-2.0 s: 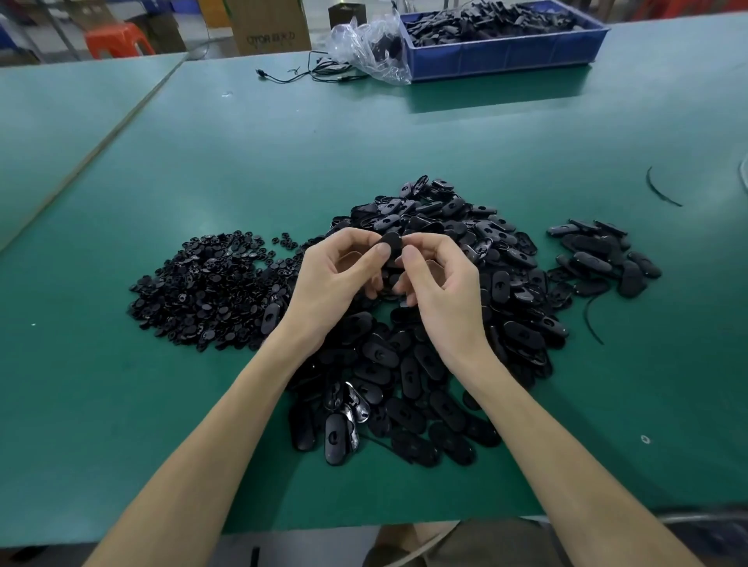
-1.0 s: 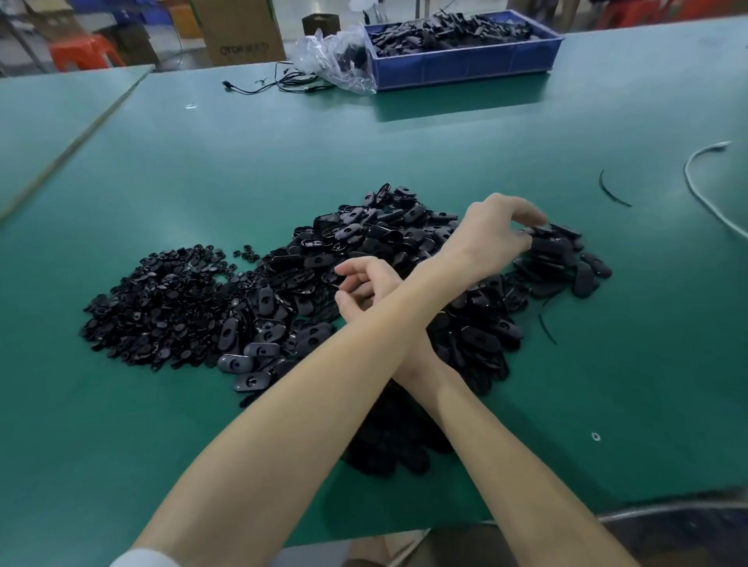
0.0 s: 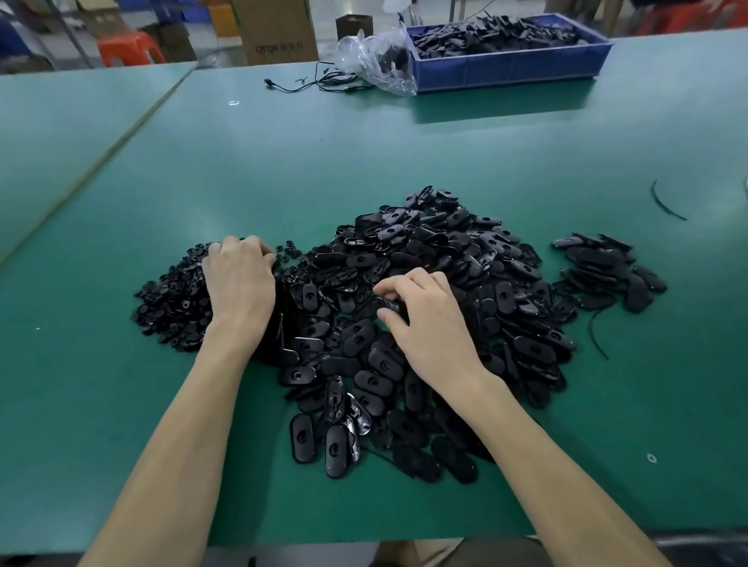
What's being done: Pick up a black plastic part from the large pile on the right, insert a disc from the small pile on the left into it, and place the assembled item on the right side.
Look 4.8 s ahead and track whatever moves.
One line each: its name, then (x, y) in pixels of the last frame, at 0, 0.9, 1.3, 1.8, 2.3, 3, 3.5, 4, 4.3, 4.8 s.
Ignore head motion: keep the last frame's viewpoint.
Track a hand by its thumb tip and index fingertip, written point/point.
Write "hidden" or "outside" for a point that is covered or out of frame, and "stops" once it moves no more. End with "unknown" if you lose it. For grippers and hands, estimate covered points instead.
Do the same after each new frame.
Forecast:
black oval plastic part: hidden (400, 283) (405, 279) (409, 283) (409, 275) (405, 274) (405, 257) (401, 259) (395, 263) (387, 266)
small black disc: hidden hidden (370, 254) (379, 254) (383, 256) (379, 254) (384, 257) (388, 263) hidden hidden
left hand: (267, 253)/(263, 254) (313, 240)/(319, 236) (364, 262)/(367, 249) (374, 263)/(375, 252) (377, 262)/(379, 251) (373, 262)/(378, 247) (377, 264)/(379, 252) (381, 272)/(382, 260) (380, 272)/(379, 260) (375, 273)/(377, 260)
right hand: (384, 308)/(378, 288) (407, 280)/(399, 267) (397, 284)/(398, 264) (404, 288)/(391, 274) (404, 282)/(401, 255) (413, 277)/(407, 261) (417, 270)/(414, 257) (402, 273)/(409, 263) (391, 280)/(402, 270) (388, 284)/(395, 276)

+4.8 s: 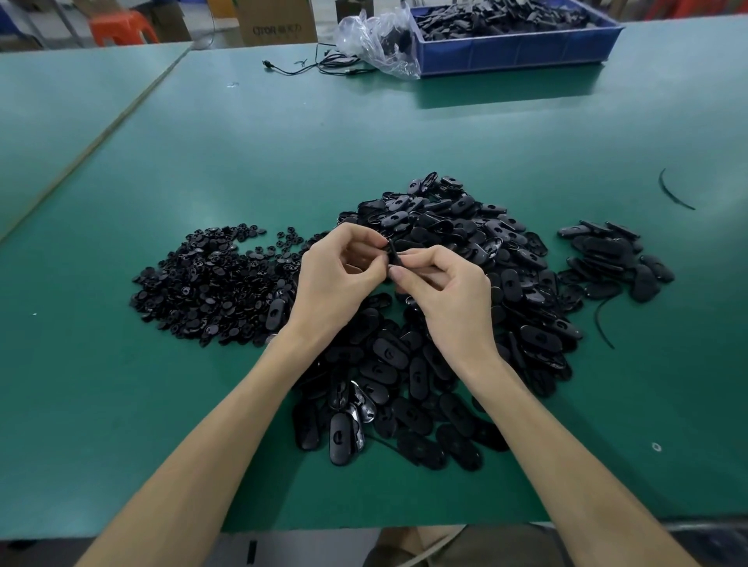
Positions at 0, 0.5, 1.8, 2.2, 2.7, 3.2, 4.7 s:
left hand: (380, 260)/(382, 247) (385, 259)/(381, 242) (394, 260)/(393, 256) (393, 262)/(402, 261) (398, 261)/(405, 264) (395, 269)/(405, 269) (391, 264)/(397, 265)
right hand: (393, 272)/(400, 264) (397, 272)/(399, 259) (417, 254)/(407, 247) (421, 253)/(411, 245) (417, 255)/(406, 248) (410, 260)/(401, 251) (416, 256)/(408, 253)

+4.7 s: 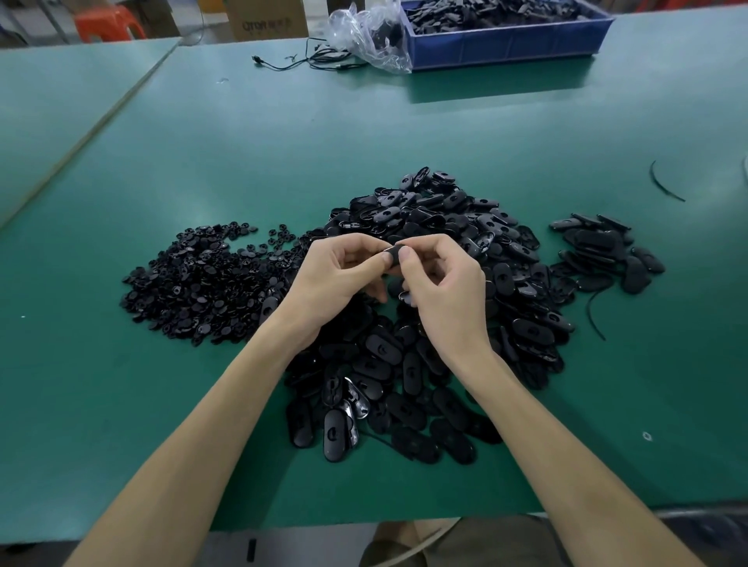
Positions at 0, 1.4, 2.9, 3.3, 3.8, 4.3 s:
black oval plastic part: hidden hidden (415, 268) (418, 267) (420, 265) (422, 253)
left hand: (383, 260)/(389, 260) (425, 187)/(452, 165) (332, 235)/(337, 233) (356, 251)/(363, 243) (364, 260)/(372, 241) (365, 252)/(367, 234)
right hand: (407, 251)/(399, 248) (376, 293)/(381, 268) (392, 259)/(399, 260) (397, 254)/(393, 257) (402, 251)/(395, 253) (411, 241)/(402, 245)

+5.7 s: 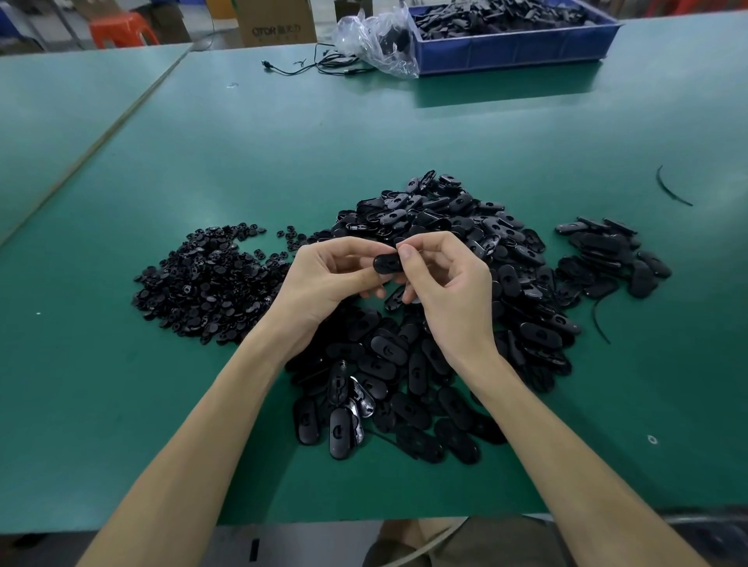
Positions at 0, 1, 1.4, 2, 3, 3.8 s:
black oval plastic part: (388, 263) (388, 254) (393, 254) (392, 257) (390, 248) (390, 261)
left hand: (388, 273)/(390, 257) (385, 267)/(390, 259) (367, 238)/(388, 250) (380, 261)/(388, 249) (372, 255)/(379, 237) (386, 272)/(387, 275)

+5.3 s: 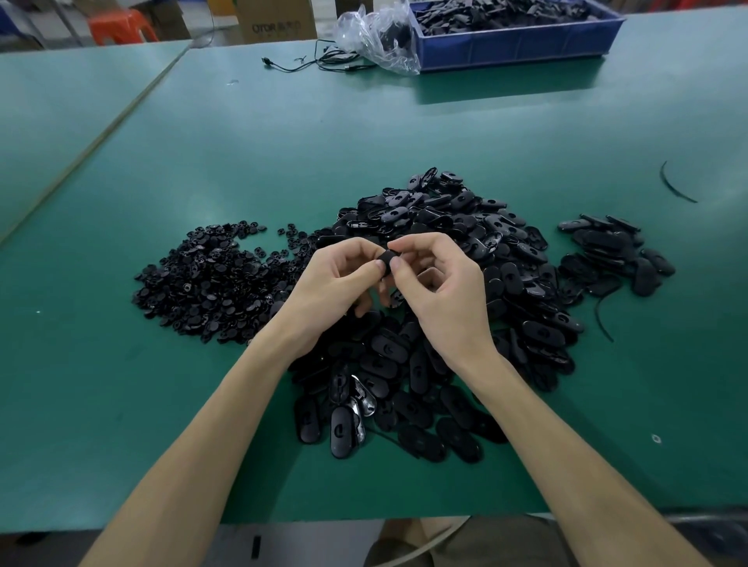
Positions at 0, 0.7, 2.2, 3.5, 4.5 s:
left hand: (378, 265)/(389, 271) (384, 266)/(394, 270) (557, 247)/(567, 244) (287, 243)/(287, 233) (299, 223)/(305, 220)
right hand: (396, 261)/(394, 248) (400, 258)/(400, 250) (376, 289)/(373, 264) (383, 289)/(385, 251) (404, 271)/(390, 257)

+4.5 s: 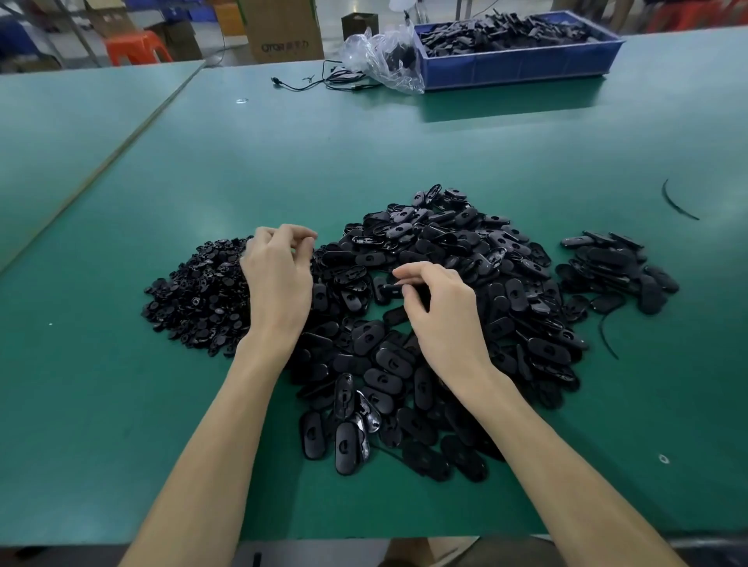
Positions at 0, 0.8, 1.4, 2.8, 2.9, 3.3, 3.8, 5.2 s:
black oval plastic part: (404, 289) (400, 273) (402, 269) (401, 267) (400, 267) (403, 264) (402, 266) (398, 269)
left hand: (307, 239)/(312, 236) (375, 262)/(385, 245) (383, 260)/(390, 249) (383, 256)/(380, 257) (380, 254)/(382, 255) (386, 262)/(388, 256) (390, 271)/(390, 267) (395, 277)/(395, 269)
right hand: (409, 287)/(395, 273) (414, 270)/(416, 258) (416, 270)/(419, 257) (416, 271)/(420, 255) (414, 272)/(419, 256) (413, 272)/(420, 256) (412, 274)/(415, 257) (407, 278)/(407, 261)

